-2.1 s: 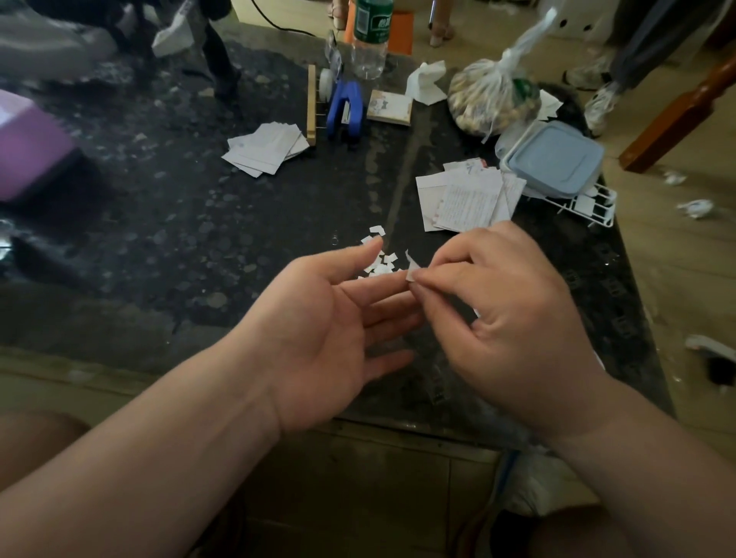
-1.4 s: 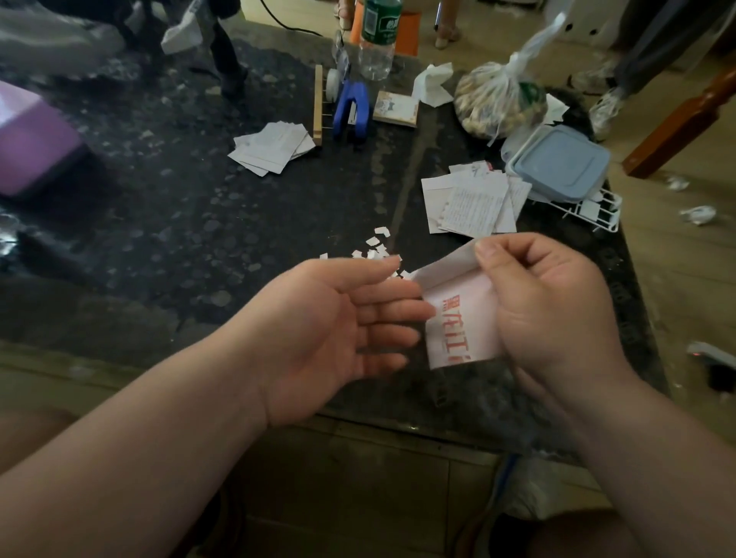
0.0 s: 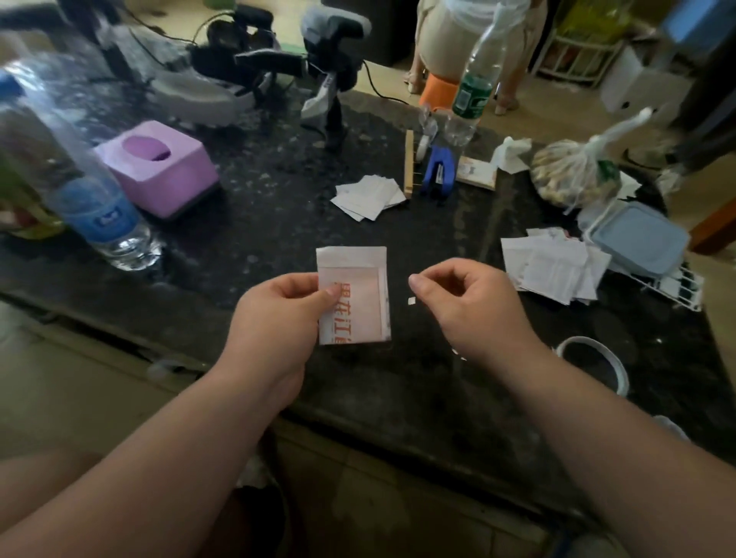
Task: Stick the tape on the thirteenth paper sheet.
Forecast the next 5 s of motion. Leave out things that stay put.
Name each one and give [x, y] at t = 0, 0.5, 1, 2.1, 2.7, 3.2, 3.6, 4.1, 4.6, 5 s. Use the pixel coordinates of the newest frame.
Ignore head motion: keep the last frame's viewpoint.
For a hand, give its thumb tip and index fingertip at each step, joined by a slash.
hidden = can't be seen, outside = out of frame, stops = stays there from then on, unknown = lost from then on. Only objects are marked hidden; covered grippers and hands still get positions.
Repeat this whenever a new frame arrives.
paper sheet with red characters: [353, 295] [300, 262] [318, 274] [527, 352] [505, 327] [510, 330] [513, 346] [517, 376] [525, 366] [520, 377]
paper sheet with black printed text: [370, 196] [357, 194] [356, 191] [568, 432] [557, 380] [559, 372] [561, 376] [565, 379] [581, 379] [568, 374]
left hand: [337, 287]/[339, 280] [280, 248]/[278, 239] [298, 253]/[303, 256] [536, 386]/[522, 336] [518, 342]/[508, 298] [528, 347]/[520, 305] [553, 353]/[549, 322] [521, 325]/[540, 333] [529, 319]/[540, 315] [543, 323]/[557, 316]
right hand: [411, 273]/[413, 283] [362, 203]/[371, 208] [364, 196]/[369, 203] [564, 375]/[562, 390] [573, 340]/[563, 335] [569, 334]/[550, 328] [563, 334]/[537, 339] [565, 348]/[538, 342] [583, 346]/[551, 331] [574, 346]/[539, 334]

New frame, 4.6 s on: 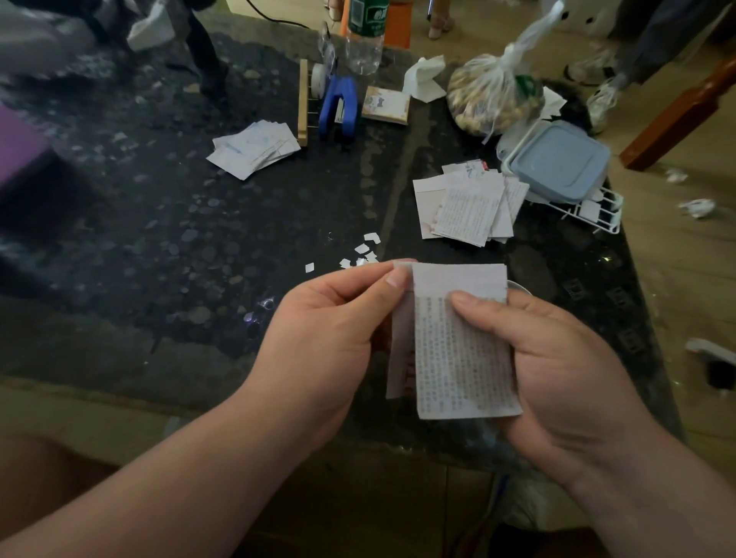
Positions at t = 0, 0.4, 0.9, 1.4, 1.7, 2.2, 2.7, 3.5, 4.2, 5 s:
paper sheet with red characters: [401, 336] [390, 352] [393, 363] [406, 378] [415, 379] [416, 383] [419, 392] [446, 388] [463, 311] hidden
paper sheet with black printed text: [465, 341] [446, 339] [453, 342] [461, 346] [465, 348] [466, 350] [463, 349] [448, 318] [448, 243] [488, 305]
left hand: [400, 280]/[421, 271] [406, 285]/[431, 271] [402, 273]/[432, 269] [414, 285]/[439, 261] [424, 282]/[439, 271] [416, 282]/[437, 273] [405, 284]/[429, 272] [384, 278]/[397, 270] [383, 314]/[418, 315] [449, 330]/[445, 363]
right hand: [460, 304]/[428, 290] [448, 306]/[417, 295] [448, 305]/[416, 291] [451, 307]/[416, 292] [456, 307]/[424, 292] [456, 306]/[424, 296] [457, 306]/[424, 299] [486, 287]/[435, 298] [448, 335]/[445, 316] [480, 274]/[461, 254]

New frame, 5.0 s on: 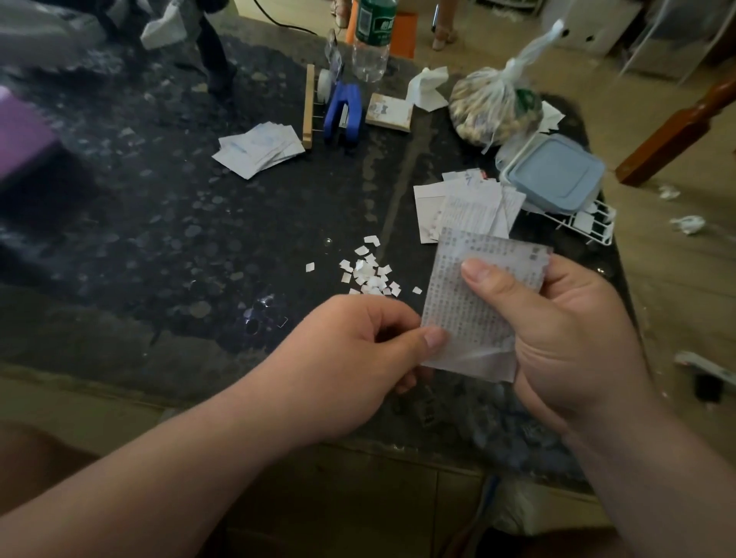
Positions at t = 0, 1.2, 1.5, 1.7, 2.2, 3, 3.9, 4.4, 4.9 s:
paper sheet with black printed text: [483, 306] [420, 338] [419, 341] [416, 350] [423, 333] [439, 271] [448, 329] [488, 305] [464, 289]
left hand: [445, 330]/[440, 361] [416, 261]/[425, 283] [409, 260]/[417, 289] [412, 268]/[421, 291] [412, 267]/[429, 287] [413, 286]/[410, 308] [398, 282]/[406, 267] [417, 288]/[417, 283] [404, 274]/[404, 261]
right hand: [477, 276]/[459, 257] [438, 281]/[427, 289] [446, 272]/[438, 310] [443, 281]/[441, 324] [463, 269]/[451, 320] [430, 320]/[434, 366] [451, 311]/[436, 338] [450, 305]/[431, 399] [460, 298]/[453, 311]

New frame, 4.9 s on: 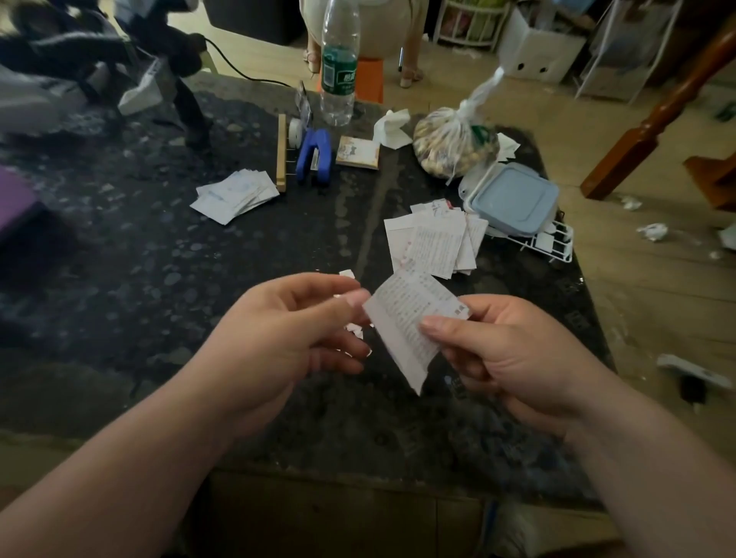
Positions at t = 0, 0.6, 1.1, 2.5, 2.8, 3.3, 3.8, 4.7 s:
paper sheet with black printed text: [414, 324] [390, 284] [445, 254] [428, 250] stops
thin roll of white tape: [476, 332] [476, 332] [476, 332] [411, 335] [414, 347] [392, 354] [355, 327] [325, 206]
left hand: [363, 312]/[369, 297] [372, 285]/[379, 296] [359, 272]/[352, 304] [410, 340]/[406, 353] [394, 314]/[393, 352] [390, 312]/[411, 367] [382, 310]/[367, 297] [217, 207]/[227, 222]
right hand: [424, 328]/[417, 341] [414, 314]/[408, 335] [454, 249]/[459, 266] [406, 373]/[410, 383] [393, 386]/[398, 395] [402, 346]/[387, 339] [390, 345]/[398, 327] [304, 222]/[351, 164]

